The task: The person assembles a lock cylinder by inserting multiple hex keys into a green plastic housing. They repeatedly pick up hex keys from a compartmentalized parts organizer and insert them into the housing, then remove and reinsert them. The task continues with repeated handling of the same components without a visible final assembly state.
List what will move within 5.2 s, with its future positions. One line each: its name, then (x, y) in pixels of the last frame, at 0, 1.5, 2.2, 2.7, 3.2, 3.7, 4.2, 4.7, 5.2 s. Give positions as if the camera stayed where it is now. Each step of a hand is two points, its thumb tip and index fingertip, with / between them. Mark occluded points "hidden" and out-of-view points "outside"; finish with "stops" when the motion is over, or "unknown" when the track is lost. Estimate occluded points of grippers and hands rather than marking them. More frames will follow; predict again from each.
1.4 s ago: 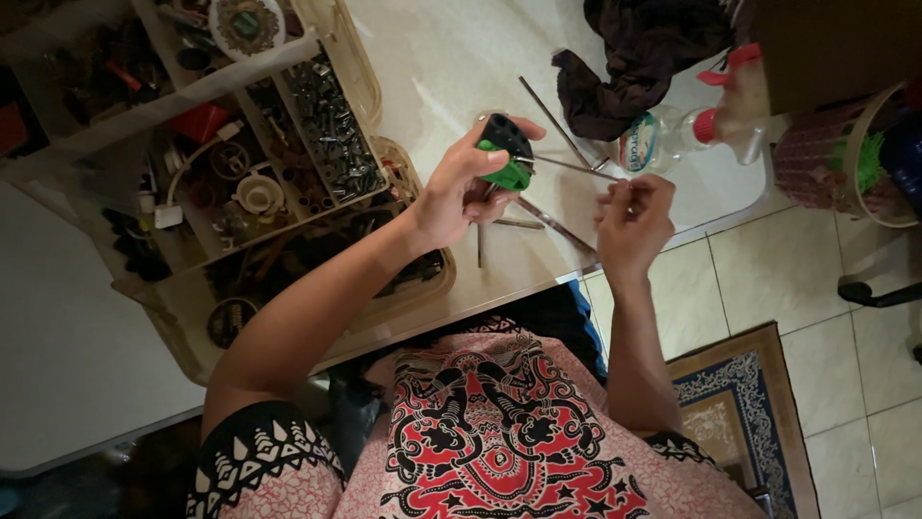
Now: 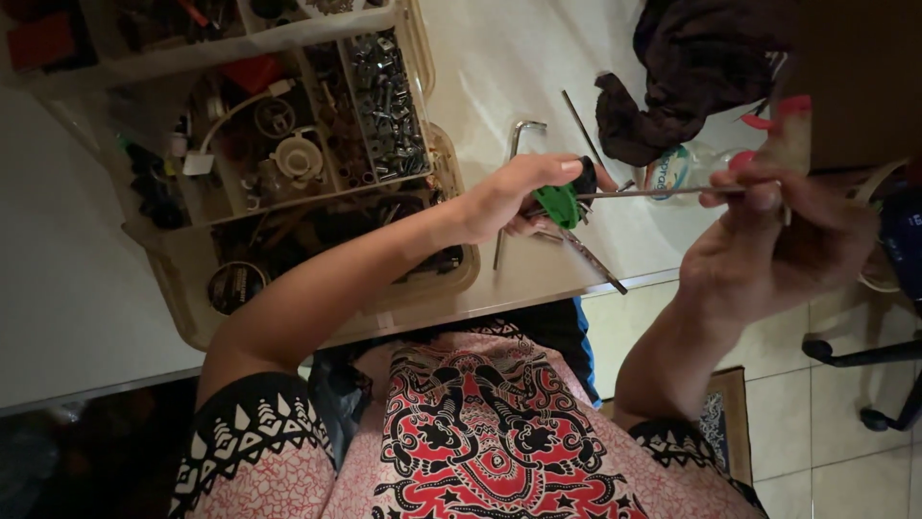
green and black hex key holder: (566, 195) (568, 166) (565, 167) (570, 173) (565, 167) (528, 141) (510, 134) (507, 155) (514, 159)
thin small hex key: (680, 190) (555, 192) (551, 188) (554, 194) (552, 185) hidden hidden hidden hidden
slim long hex key: (588, 141) (588, 141) (588, 141) (588, 141) (588, 141) (588, 141) (588, 141) (588, 141) (612, 136)
left hand: (574, 163)/(609, 190) (559, 129)/(603, 116) (554, 129)/(599, 123) (566, 145)/(606, 126) (559, 131)/(603, 136) (503, 103)/(580, 104) (486, 94)/(565, 100) (482, 116)/(553, 126) (482, 120)/(556, 121)
right hand: (767, 185)/(797, 189) (602, 189)/(604, 182) (596, 178)/(602, 170) (596, 182)/(595, 179) (599, 175)/(600, 183) (573, 213)/(576, 209) (524, 243)/(530, 233) (527, 245)/(527, 226) (610, 183)/(621, 149)

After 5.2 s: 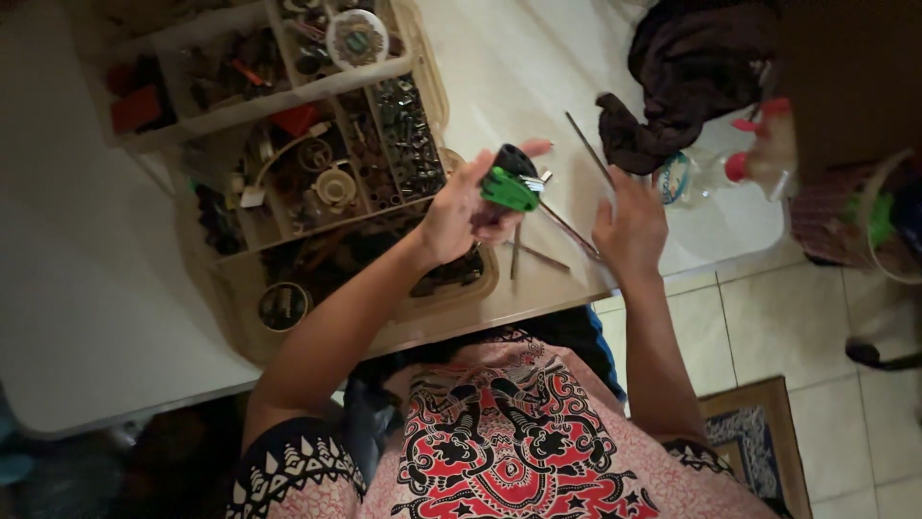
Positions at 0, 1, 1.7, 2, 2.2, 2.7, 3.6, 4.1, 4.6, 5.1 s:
green and black hex key holder: (510, 180) (507, 190) (511, 209) (516, 210) (519, 212) (520, 202) (521, 184) (508, 179) (503, 184) (489, 192)
slim long hex key: (594, 156) (576, 175) (546, 197) (501, 191) (467, 187) (479, 187) (317, 350) (268, 384) hidden hidden
left hand: (479, 148)/(546, 147) (481, 164)/(551, 171) (498, 179)/(558, 193) (506, 185)/(560, 192) (513, 189)/(563, 188) (508, 172)/(556, 165) (496, 155)/(550, 168) (478, 150)/(542, 156) (511, 188)/(540, 167) (501, 196)/(512, 211)
right hand: (606, 202)/(612, 171) (624, 179)/(627, 175) (700, 164)/(696, 163) (672, 160)/(671, 159) (631, 143)/(639, 144) (600, 135)/(647, 112) (532, 214)/(531, 165) (516, 213)/(536, 166) (548, 204)/(551, 167) (517, 226)/(530, 217)

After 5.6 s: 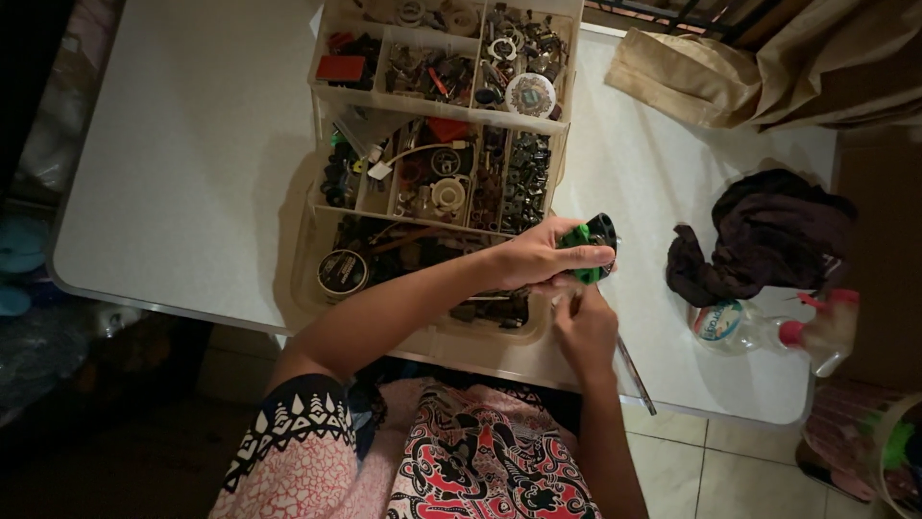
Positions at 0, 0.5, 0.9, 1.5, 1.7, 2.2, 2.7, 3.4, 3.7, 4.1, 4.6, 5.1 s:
green and black hex key holder: (591, 248) (588, 245) (585, 248) (588, 260) (590, 260) (600, 263) (601, 265) (618, 277) (618, 274) (614, 264) (609, 255) (609, 243)
medium silver hex key: (579, 288) (626, 257) (748, 249) (761, 248) (762, 250) (779, 245) (729, 205) (702, 221) (673, 228) (639, 250) (598, 274) (596, 266)
left hand: (607, 254)/(603, 270) (594, 246)/(608, 264) (584, 234)/(611, 266) (594, 254)/(618, 279) (597, 254)/(622, 275) (610, 264)/(639, 272) (599, 231)/(591, 285) (615, 244)/(661, 270) (609, 239)/(656, 266) (602, 234)/(624, 286) (596, 222)/(604, 285) (596, 208)/(635, 266)
right hand: (562, 295)/(572, 296) (614, 275)/(643, 250) (709, 269)/(734, 239) (724, 252)/(751, 244) (715, 250)/(745, 247) (729, 239)/(762, 240) (642, 231)/(670, 219) (750, 192)/(776, 188) (707, 204)/(727, 195) (615, 290)/(711, 208) (598, 289)/(686, 216) (602, 273)/(680, 225)

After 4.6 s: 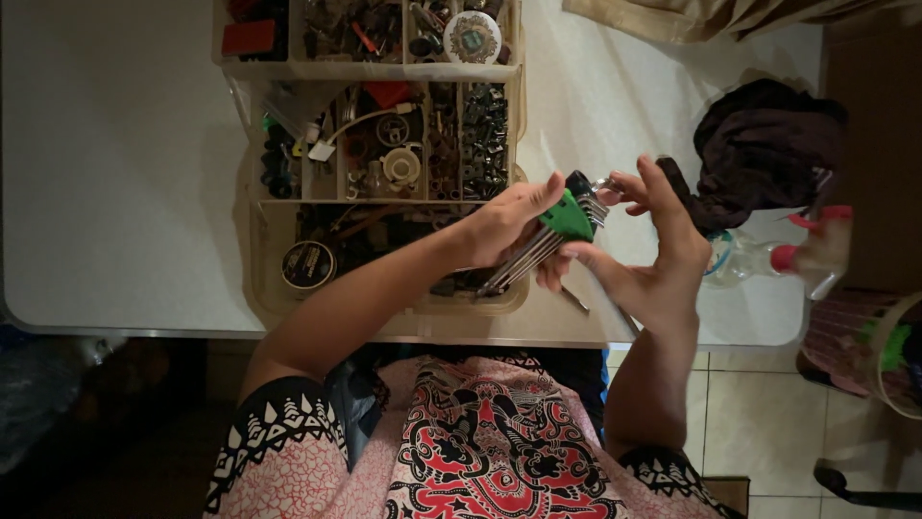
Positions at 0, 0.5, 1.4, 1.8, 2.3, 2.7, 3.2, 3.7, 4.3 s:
green and black hex key holder: (569, 209) (568, 196) (575, 192) (562, 179) (563, 186) (560, 199) (568, 225) (574, 233) (560, 227)
medium silver hex key: (555, 234) (549, 226) (550, 223) (538, 202) (536, 209) (532, 218) hidden hidden hidden
thick silver hex key: (563, 288) (563, 288) (563, 288) (563, 288) (543, 272) (636, 248) (686, 216) (672, 222) (719, 235)
left hand: (549, 175)/(569, 242) (547, 159)/(600, 216) (551, 163)/(613, 162) (540, 164)/(594, 121) (544, 160)/(594, 129) (541, 163)/(600, 149) (559, 199)/(606, 191) (562, 228)/(601, 205) (554, 207)/(595, 193)
right hand: (561, 248)/(644, 156) (563, 230)/(638, 167) (574, 225)/(663, 169) (581, 235)/(598, 217) (544, 277)/(548, 272) (630, 265)/(626, 249) (653, 230)/(659, 216) (649, 242)/(650, 222) (704, 234)/(705, 227)

